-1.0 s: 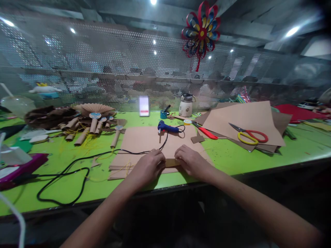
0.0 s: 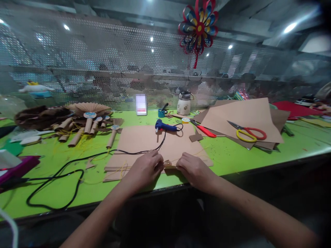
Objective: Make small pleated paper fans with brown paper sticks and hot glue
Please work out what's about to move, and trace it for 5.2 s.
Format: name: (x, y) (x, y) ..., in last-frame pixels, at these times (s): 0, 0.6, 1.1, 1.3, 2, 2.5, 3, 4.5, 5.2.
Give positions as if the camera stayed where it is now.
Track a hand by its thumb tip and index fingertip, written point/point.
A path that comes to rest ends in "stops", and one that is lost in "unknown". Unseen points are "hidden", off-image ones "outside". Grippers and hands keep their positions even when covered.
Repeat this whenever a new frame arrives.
left hand: (162, 164)/(161, 168) (161, 166)/(159, 171) (163, 167)/(161, 170) (164, 164)/(160, 169) (166, 166)/(162, 168) stops
right hand: (179, 168)/(179, 173) (177, 160)/(175, 160) (171, 157)/(173, 160) (172, 158)/(174, 161) (171, 156)/(173, 159) (172, 155)/(170, 157) (175, 170)/(174, 164) (173, 166)/(173, 166) (173, 165)/(172, 163)

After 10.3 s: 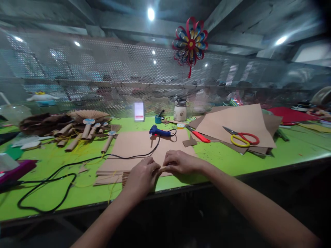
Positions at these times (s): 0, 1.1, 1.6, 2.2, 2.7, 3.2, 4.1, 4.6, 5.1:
right hand: (165, 170)/(164, 169) (177, 164)/(176, 164) (171, 168)/(171, 169) (173, 164)/(173, 165) (174, 165)/(174, 164) (164, 167)/(167, 170) (165, 168)/(165, 169) (166, 171)/(165, 170) (166, 174)/(165, 171)

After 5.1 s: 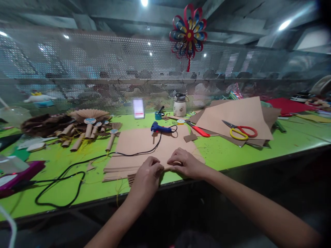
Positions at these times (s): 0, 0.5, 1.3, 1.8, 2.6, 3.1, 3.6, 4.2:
right hand: (169, 169)/(168, 166) (168, 170)/(166, 166) (171, 161)/(167, 158) (171, 162)/(166, 163) (172, 162)/(166, 164) (170, 168)/(172, 168) (170, 167)/(171, 168) (171, 166)/(169, 166)

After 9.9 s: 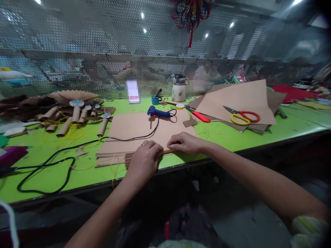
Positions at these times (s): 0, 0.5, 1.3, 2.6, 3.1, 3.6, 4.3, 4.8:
left hand: (161, 151)/(162, 154) (160, 151)/(161, 153) (163, 152)/(164, 151) (162, 151)/(164, 148) (162, 151)/(163, 150) (162, 152)/(161, 152) (163, 151)/(161, 154) (162, 151)/(160, 156)
right hand: (170, 148)/(168, 151) (170, 147)/(168, 150) (170, 147)/(169, 149) (177, 150)/(175, 150) (178, 148)/(180, 149) (183, 148)/(181, 146) (189, 145)/(187, 147) (191, 145)/(190, 147)

